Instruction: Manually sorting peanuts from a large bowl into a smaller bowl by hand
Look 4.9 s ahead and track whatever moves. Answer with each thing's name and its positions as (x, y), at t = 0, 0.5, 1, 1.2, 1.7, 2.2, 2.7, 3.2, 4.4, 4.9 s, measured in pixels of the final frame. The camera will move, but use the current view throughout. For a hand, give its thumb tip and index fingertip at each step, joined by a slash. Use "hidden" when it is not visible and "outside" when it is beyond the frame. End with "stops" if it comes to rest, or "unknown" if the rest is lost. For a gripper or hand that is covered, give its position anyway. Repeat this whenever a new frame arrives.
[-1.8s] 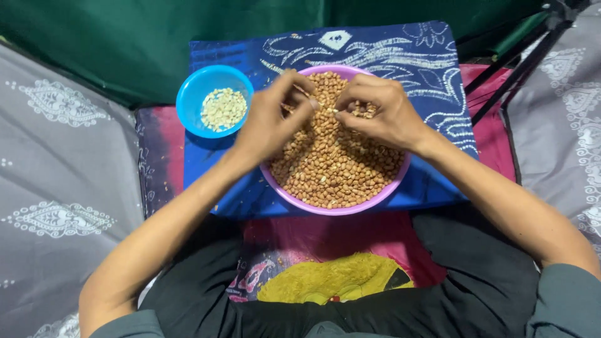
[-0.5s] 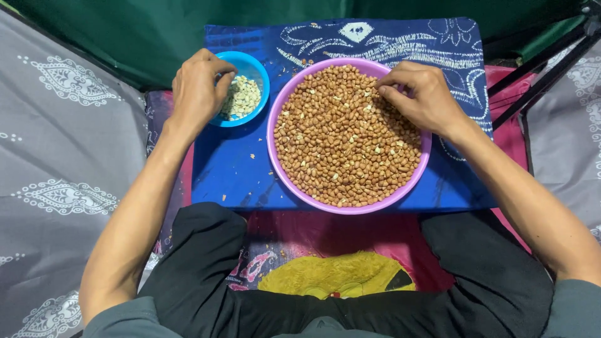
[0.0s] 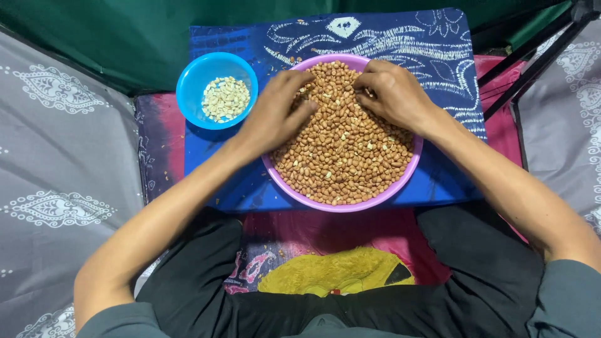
pale split peanut: hidden hidden hidden hidden hidden hidden (360, 97) (340, 108) hidden hidden
handful of brown peanuts: hidden hidden hidden hidden hidden (349, 104) (391, 91) (375, 106) hidden hidden
left hand: (315, 104)/(312, 75) (346, 131)/(342, 93) (359, 143)/(360, 121) (341, 134)/(343, 125) (323, 157)/(301, 105) (311, 118)/(314, 92) (314, 124)/(320, 109) (340, 108)/(338, 98) (301, 179)/(320, 151) (317, 147)/(337, 127)
right hand: (362, 95)/(359, 86) (369, 81)/(368, 79) (368, 80)/(371, 82) (369, 79)/(372, 82) (372, 91)/(373, 99) (349, 89)/(345, 99) (365, 101)/(360, 97) (337, 112)/(342, 108) (375, 114)/(372, 117) (362, 102)/(345, 97)

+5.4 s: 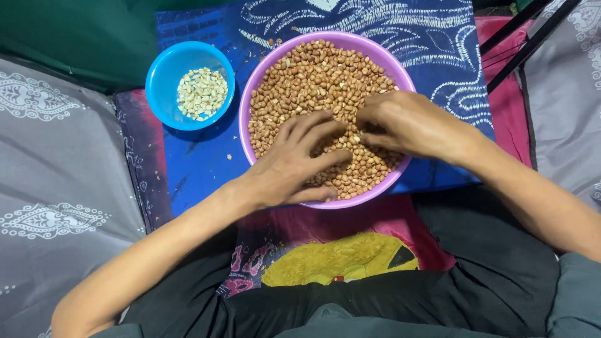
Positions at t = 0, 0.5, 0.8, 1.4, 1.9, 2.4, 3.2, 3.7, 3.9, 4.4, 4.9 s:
left hand: (340, 192)/(350, 157) (312, 114)/(304, 76) (322, 111)/(306, 68) (301, 99)/(307, 72) (321, 115)/(317, 72) (308, 103)/(320, 83) (339, 142)/(310, 80) (299, 122)/(297, 77) (306, 117)/(298, 81) (322, 133)/(324, 107) (341, 174)/(356, 133)
right hand: (369, 141)/(370, 133) (383, 71)/(386, 73) (357, 74)/(354, 90) (332, 76)/(326, 89) (351, 69)/(346, 84) (355, 71)/(349, 89) (361, 79)/(358, 94) (327, 80)/(313, 95) (364, 72)/(352, 81) (365, 75)/(356, 69) (363, 76)/(356, 71)

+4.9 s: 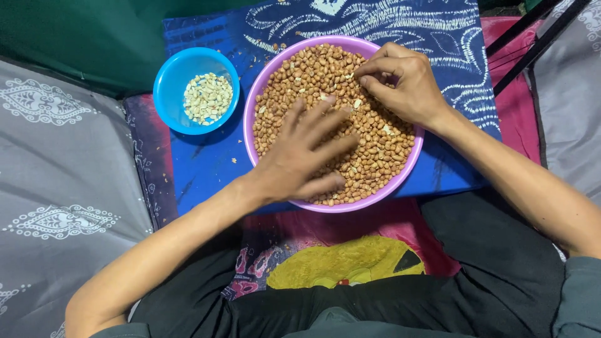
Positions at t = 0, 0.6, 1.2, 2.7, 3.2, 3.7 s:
left hand: (343, 177)/(357, 136) (339, 130)/(351, 107) (346, 138)/(341, 89) (318, 133)/(299, 88) (339, 131)/(315, 79) (303, 101)/(303, 81)

